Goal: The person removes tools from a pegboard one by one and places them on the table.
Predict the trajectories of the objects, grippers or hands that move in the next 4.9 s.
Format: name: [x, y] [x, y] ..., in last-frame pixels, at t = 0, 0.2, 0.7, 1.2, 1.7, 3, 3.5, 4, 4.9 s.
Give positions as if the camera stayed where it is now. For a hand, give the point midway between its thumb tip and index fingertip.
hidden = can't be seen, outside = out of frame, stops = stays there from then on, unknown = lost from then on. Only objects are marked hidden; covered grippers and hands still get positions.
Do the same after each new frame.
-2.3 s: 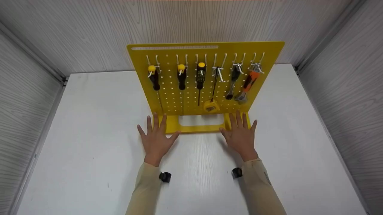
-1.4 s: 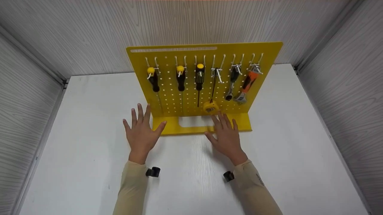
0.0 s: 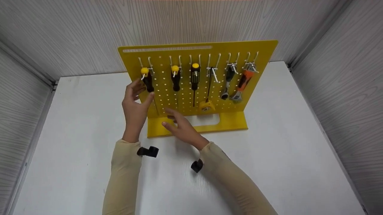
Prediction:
long black and yellow screwdriver: [150, 90] [150, 90] [150, 90] [150, 90] [150, 92] [149, 94] [148, 97] [149, 101] [150, 119]
left hand: [146, 83] [145, 81] [146, 80] [146, 79] [147, 80] [146, 83] [145, 86] [145, 89] [137, 111]
right hand: [162, 113] [159, 108] [156, 103] [154, 106] [153, 114] [153, 124] [153, 126] [156, 128] [173, 129]

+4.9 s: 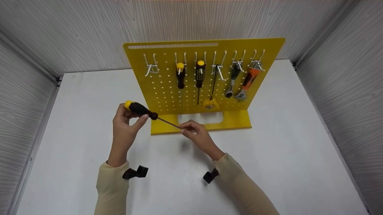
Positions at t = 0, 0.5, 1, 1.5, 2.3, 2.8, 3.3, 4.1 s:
long black and yellow screwdriver: [154, 116] [153, 128] [160, 132] [167, 138] [169, 143] [168, 144] [168, 144] [174, 144]
left hand: [142, 108] [142, 122] [150, 131] [156, 139] [156, 145] [155, 144] [154, 144] [152, 140]
right hand: [177, 126] [185, 129] [196, 128] [199, 135] [198, 139] stops

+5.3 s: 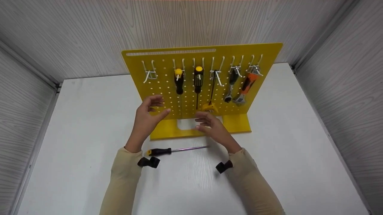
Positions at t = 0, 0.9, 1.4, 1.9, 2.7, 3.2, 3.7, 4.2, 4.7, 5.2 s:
long black and yellow screwdriver: [180, 91] [180, 92] [180, 93] [180, 95] [181, 97] [183, 99] [183, 102] [179, 110] [174, 122] [165, 140]
left hand: [164, 100] [177, 81] [177, 82] [177, 82] [177, 85] [177, 87] [177, 91] [171, 98] [162, 114] [149, 134]
right hand: [193, 118] [180, 106] [178, 108] [178, 119] [181, 126] [184, 127] [185, 129] [189, 132] [192, 138] [196, 144]

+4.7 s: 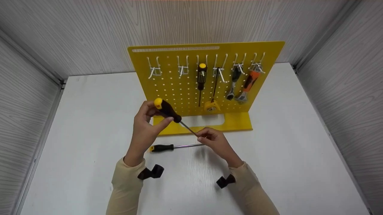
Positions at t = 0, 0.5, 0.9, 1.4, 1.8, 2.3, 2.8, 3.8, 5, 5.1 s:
long black and yellow screwdriver: [177, 119] [167, 136] [166, 148] [167, 158] [166, 156] [169, 157] [169, 158] [167, 157] [173, 155] [173, 155]
left hand: [166, 109] [153, 129] [152, 145] [154, 159] [154, 158] [156, 158] [156, 157] [154, 156] [153, 155] [152, 153]
right hand: [194, 134] [198, 140] [198, 145] [199, 150] [198, 152] [200, 152] [201, 151] [206, 151] stops

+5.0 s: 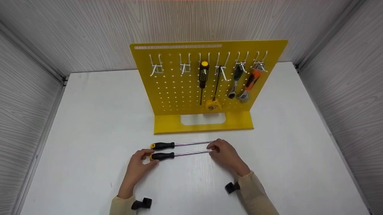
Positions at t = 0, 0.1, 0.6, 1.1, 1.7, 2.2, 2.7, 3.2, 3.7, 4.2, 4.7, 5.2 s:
screwdriver with dotted black and yellow handle: [203, 83] [203, 83] [203, 83] [203, 83] [203, 83] [203, 83] [203, 83] [203, 84] [204, 86] [204, 87] [205, 91] [206, 95]
left hand: [154, 153] [153, 150] [157, 136] [173, 118] [193, 96] [200, 82] [200, 79] [200, 78] [201, 80] [201, 83] [202, 86] [203, 91]
right hand: [207, 149] [207, 147] [209, 143] [212, 126] [206, 111] [201, 100] [199, 99] [197, 100] [198, 106] [198, 109] [199, 112] [200, 115]

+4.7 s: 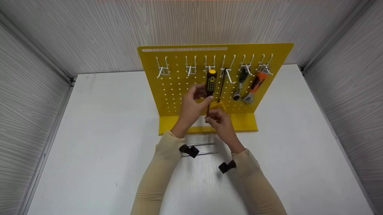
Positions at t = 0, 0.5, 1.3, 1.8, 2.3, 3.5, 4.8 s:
screwdriver with dotted black and yellow handle: [210, 93] [211, 97] [204, 116] [188, 131] [179, 146] [177, 166] [177, 168]
left hand: [208, 88] [209, 93] [201, 111] [182, 125] [168, 141] [163, 166] [159, 168]
right hand: [204, 113] [205, 116] [202, 132] [197, 142] [200, 149] [201, 161] [201, 162]

